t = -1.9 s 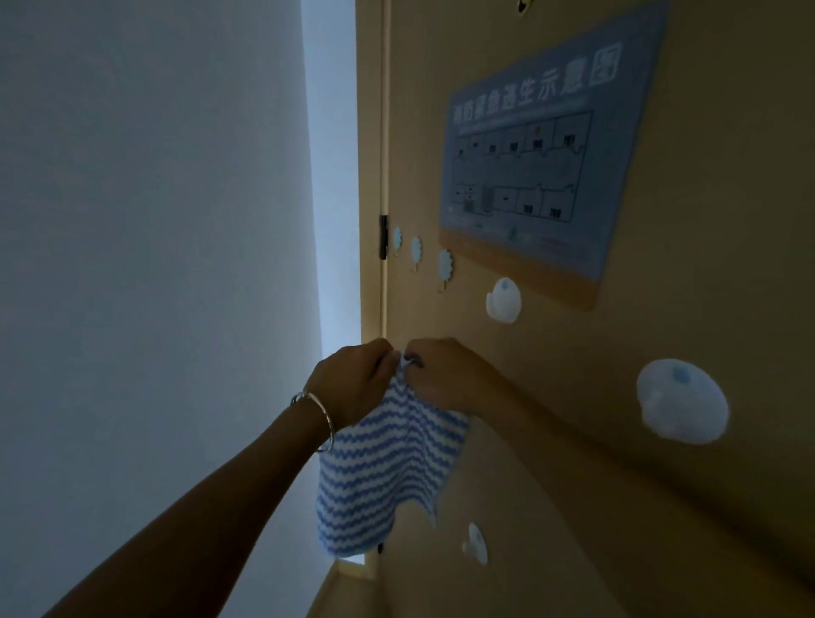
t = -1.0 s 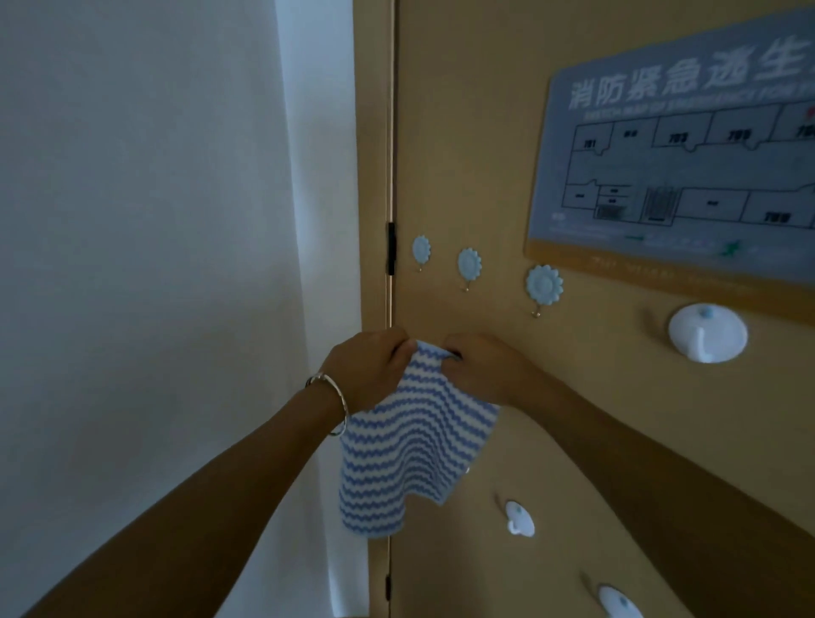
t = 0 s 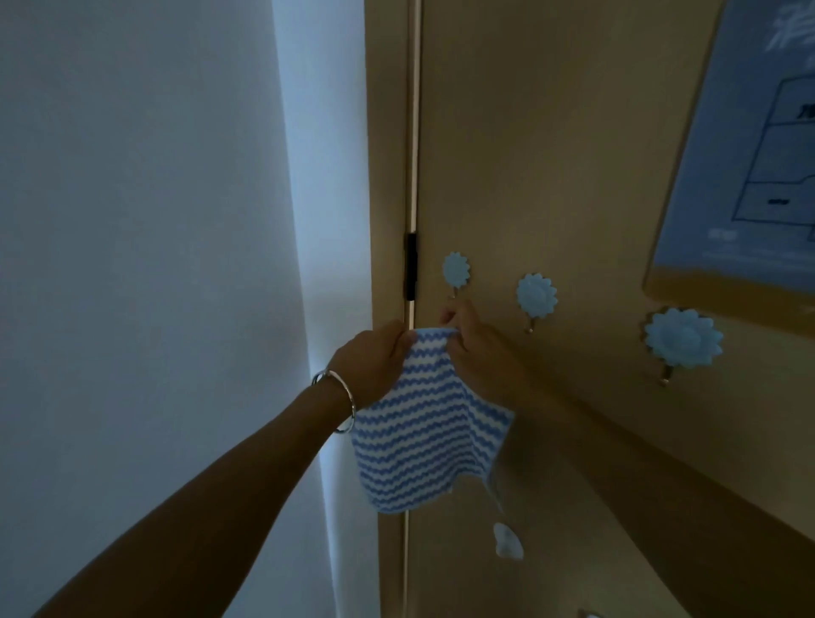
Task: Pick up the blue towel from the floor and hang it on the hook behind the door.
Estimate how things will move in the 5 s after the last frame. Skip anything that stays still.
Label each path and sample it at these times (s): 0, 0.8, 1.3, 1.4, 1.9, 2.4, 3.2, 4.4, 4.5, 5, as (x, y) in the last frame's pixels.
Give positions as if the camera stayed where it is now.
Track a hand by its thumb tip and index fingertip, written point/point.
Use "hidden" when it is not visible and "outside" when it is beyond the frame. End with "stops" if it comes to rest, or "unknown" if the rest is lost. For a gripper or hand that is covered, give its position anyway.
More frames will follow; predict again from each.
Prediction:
blue and white zigzag towel: (420, 427) (431, 361) (444, 374) (446, 372) (456, 363) (456, 363) hidden hidden hidden hidden
left hand: (413, 327)/(405, 347) (454, 275)/(434, 301) (454, 296)/(433, 321) (456, 299)/(443, 322) (421, 382)/(414, 385) (345, 453)/(344, 437) unknown
right hand: (448, 327)/(436, 324) (473, 292)/(468, 289) (463, 312)/(467, 304) (459, 318)/(464, 308) (470, 387)/(468, 380) (377, 456)/(372, 457) unknown

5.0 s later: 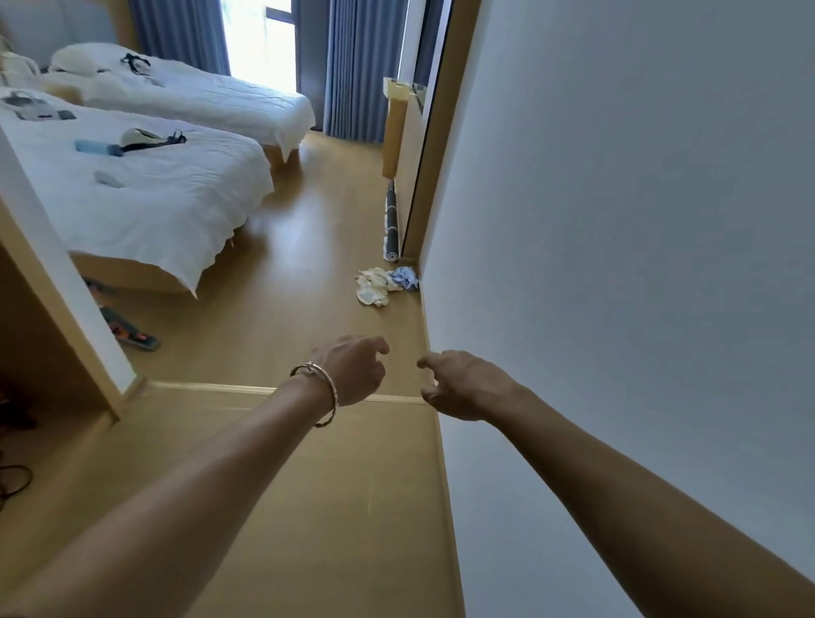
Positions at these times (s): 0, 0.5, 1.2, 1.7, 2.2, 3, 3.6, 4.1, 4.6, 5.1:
left hand: (377, 353)/(389, 341) (379, 271)/(386, 268) (352, 179)/(354, 178) (375, 161)/(378, 162) (377, 158)/(380, 159) (396, 162)/(398, 164) (390, 169)/(392, 172) (389, 213)/(391, 216) (388, 257)/(390, 259) (394, 273)/(396, 274)
right hand: (420, 386)/(416, 358) (389, 279)/(386, 267) (368, 193)/(362, 189) (390, 172)/(390, 176) (387, 165)/(386, 166) (410, 168)/(408, 172) (408, 181)/(408, 187) (408, 225)/(407, 229) (402, 265)/(402, 270) (403, 279)/(406, 282)

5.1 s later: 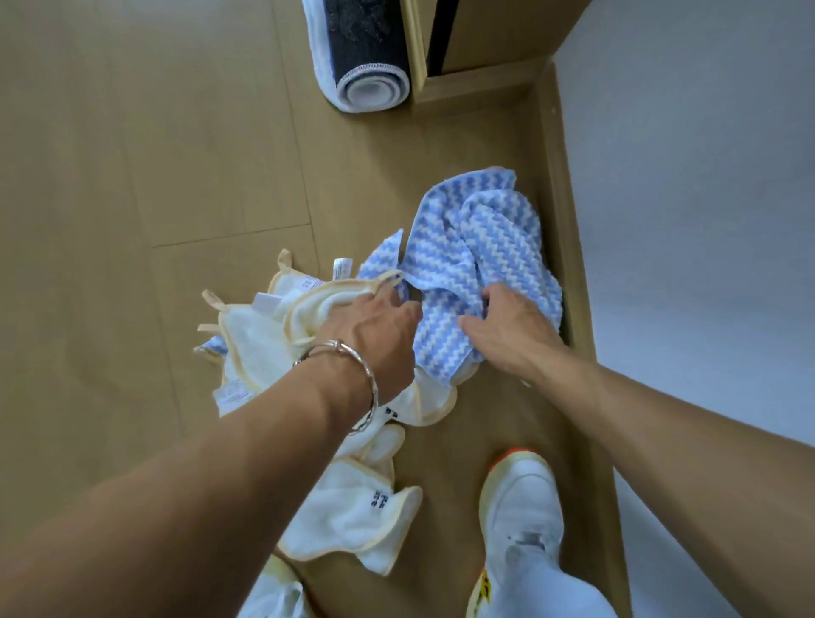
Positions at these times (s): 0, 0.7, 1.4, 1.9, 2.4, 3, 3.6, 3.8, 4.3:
blue and white zigzag towel: (452, 265) (514, 617) hidden hidden hidden hidden hidden hidden hidden
left hand: (403, 331)/(416, 305) (400, 346)/(406, 248) unknown

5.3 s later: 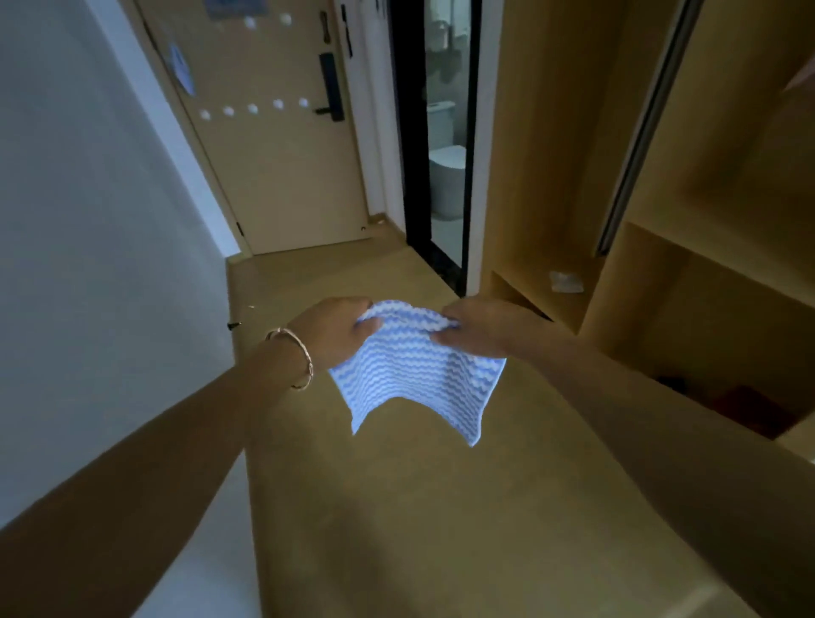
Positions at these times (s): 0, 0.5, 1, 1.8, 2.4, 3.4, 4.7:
blue and white zigzag towel: (414, 363) (280, 274) (225, 167) (255, 116) (248, 112) (221, 92) (197, 68)
left hand: (382, 315)/(363, 327) (249, 232)/(239, 243) (213, 137)/(204, 143) (238, 90)/(224, 97) (234, 96)/(222, 98) (207, 80)/(204, 86) (186, 54)/(187, 61)
right hand: (429, 332)/(452, 340) (297, 240)/(300, 237) (251, 150)/(261, 152) (260, 101)/(273, 101) (243, 93)/(257, 89) (216, 81)/(226, 81) (194, 54)/(200, 58)

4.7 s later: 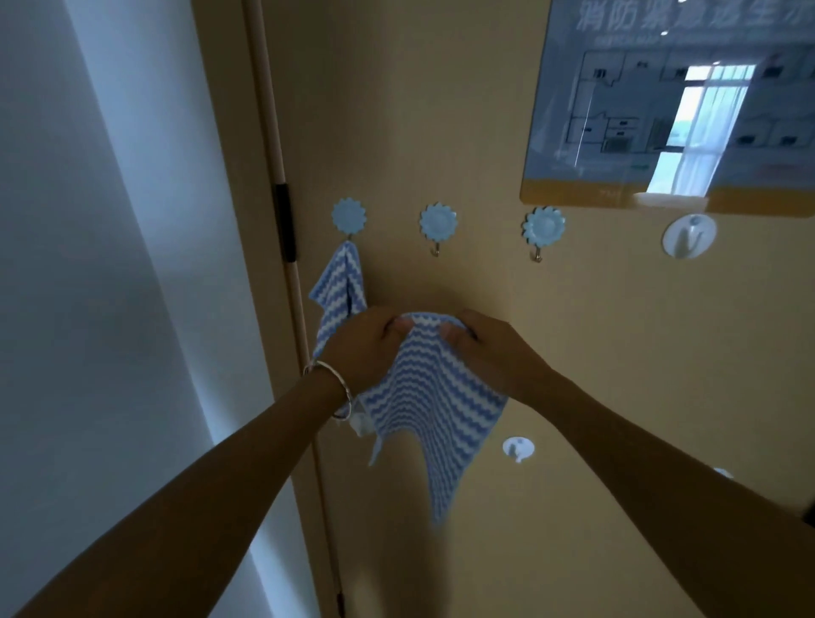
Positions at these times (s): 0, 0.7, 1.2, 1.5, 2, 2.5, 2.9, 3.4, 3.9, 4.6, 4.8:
blue and white zigzag towel: (433, 395) (436, 315) (448, 332) (429, 320) (429, 320) hidden hidden hidden hidden hidden hidden
left hand: (406, 314)/(397, 338) (414, 231)/(404, 249) (425, 276)/(417, 299) (419, 350)/(413, 361) (577, 576)/(565, 570) unknown
right hand: (440, 322)/(458, 345) (445, 243)/(435, 246) (451, 271)/(437, 254) (460, 362)/(451, 358) (610, 617)/(601, 581) unknown

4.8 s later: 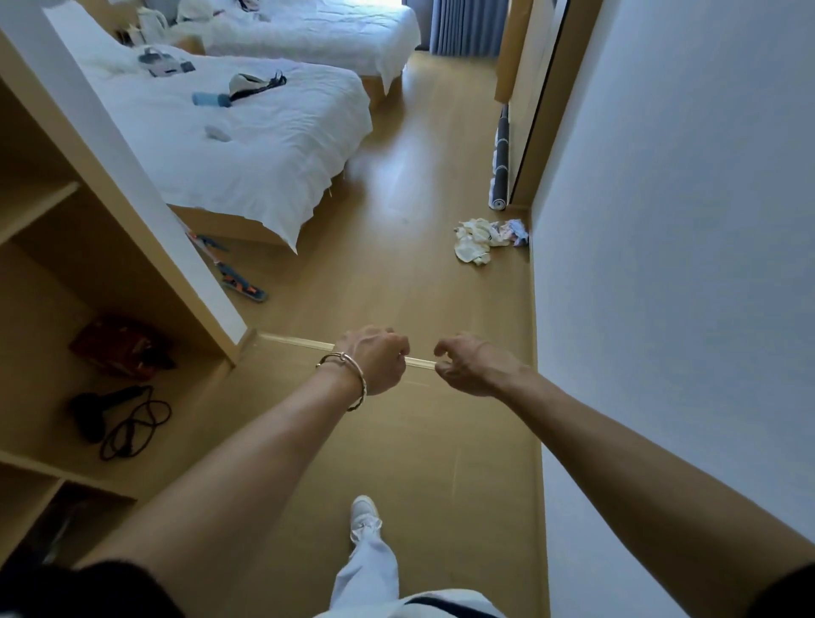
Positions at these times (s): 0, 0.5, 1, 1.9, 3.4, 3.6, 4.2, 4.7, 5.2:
left hand: (402, 347)/(408, 345) (373, 276)/(384, 275) (361, 252)/(369, 252) (449, 147)/(453, 148) (501, 100)/(503, 102) (499, 116)/(502, 119) (501, 177)/(505, 181) (505, 221)/(509, 223) (503, 216)/(507, 215)
right hand: (439, 358)/(436, 350) (403, 275)/(410, 269) (409, 239)/(415, 236) (476, 146)/(475, 147) (518, 106)/(514, 112) (511, 130)/(510, 137) (514, 190)/(515, 195) (518, 230)/(517, 233) (522, 225)/(522, 227)

